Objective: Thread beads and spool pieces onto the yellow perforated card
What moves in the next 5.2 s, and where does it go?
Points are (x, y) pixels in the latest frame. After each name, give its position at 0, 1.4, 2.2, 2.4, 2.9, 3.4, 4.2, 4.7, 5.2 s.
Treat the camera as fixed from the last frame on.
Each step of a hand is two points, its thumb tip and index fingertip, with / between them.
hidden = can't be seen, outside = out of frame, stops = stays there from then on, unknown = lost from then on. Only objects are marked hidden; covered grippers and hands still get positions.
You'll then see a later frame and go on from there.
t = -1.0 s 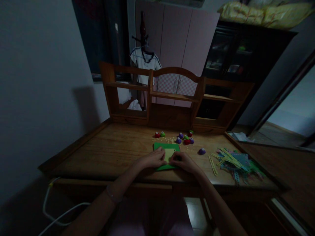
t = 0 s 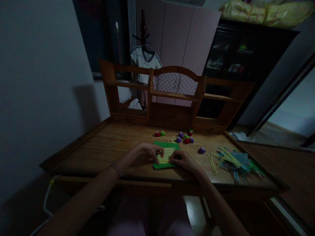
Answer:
right hand: (171, 161)/(172, 161) (176, 164)/(181, 157) (184, 157)/(178, 151) (180, 174)/(170, 163) (184, 174)/(177, 162) (188, 165)/(182, 157) (179, 168)/(177, 162) (178, 164)/(178, 163) (176, 164)/(176, 163)

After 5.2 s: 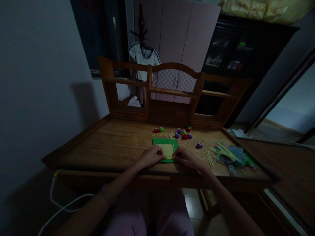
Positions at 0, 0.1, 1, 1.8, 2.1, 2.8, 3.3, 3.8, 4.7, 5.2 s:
left hand: (166, 158)/(163, 156) (166, 157)/(163, 156) (164, 162)/(173, 161) (151, 167)/(161, 161) (149, 167)/(158, 160) (148, 167)/(157, 160) (171, 169)/(175, 160) (152, 166)/(159, 159) (157, 155)/(161, 150) (154, 156)/(161, 150)
right hand: (175, 158)/(175, 157) (175, 157)/(175, 157) (175, 157)/(175, 159) (175, 157)/(176, 158) (172, 159)/(170, 152) (181, 168)/(172, 159) (180, 167)/(173, 162) (178, 166)/(173, 161) (163, 159)/(164, 155) (156, 158)/(156, 157)

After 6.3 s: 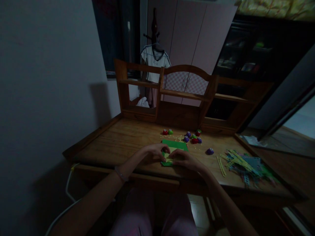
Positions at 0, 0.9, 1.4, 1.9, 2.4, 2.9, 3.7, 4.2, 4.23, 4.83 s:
thin yellow paper strip: (168, 161) (170, 162) (172, 165) (170, 165) (173, 166) (175, 166) (176, 168) hidden hidden hidden
left hand: (165, 162)/(170, 153) (167, 161)/(169, 153) (169, 162)/(169, 153) (173, 163)/(169, 153) (173, 164)/(171, 158) (177, 164)/(171, 158) stops
right hand: (173, 164)/(171, 157) (176, 164)/(174, 160) (180, 168)/(178, 166) (179, 165)/(177, 162) (181, 167)/(180, 166) (184, 167)/(181, 164) (183, 166)/(181, 164) (187, 169)/(185, 168) (187, 169)/(185, 168) (211, 163)/(210, 164)

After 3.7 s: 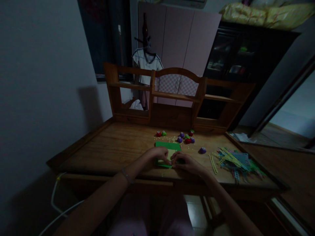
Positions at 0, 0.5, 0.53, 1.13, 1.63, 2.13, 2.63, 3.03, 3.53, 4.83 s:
left hand: (170, 165)/(165, 159) (171, 166)/(165, 159) (171, 166)/(165, 159) (171, 166)/(165, 159) (179, 166)/(171, 157) (172, 162)/(173, 161) (165, 158)/(168, 156) (165, 162)/(165, 158) (168, 161)/(166, 161) (169, 160)/(167, 161)
right hand: (176, 167)/(174, 165) (180, 169)/(178, 169) (180, 170)/(178, 169) (203, 161)/(202, 163) (231, 157)/(235, 154) (206, 160)/(204, 154) (180, 163)/(178, 160) (179, 163)/(178, 163) (177, 161)/(177, 161) (175, 160)/(175, 160)

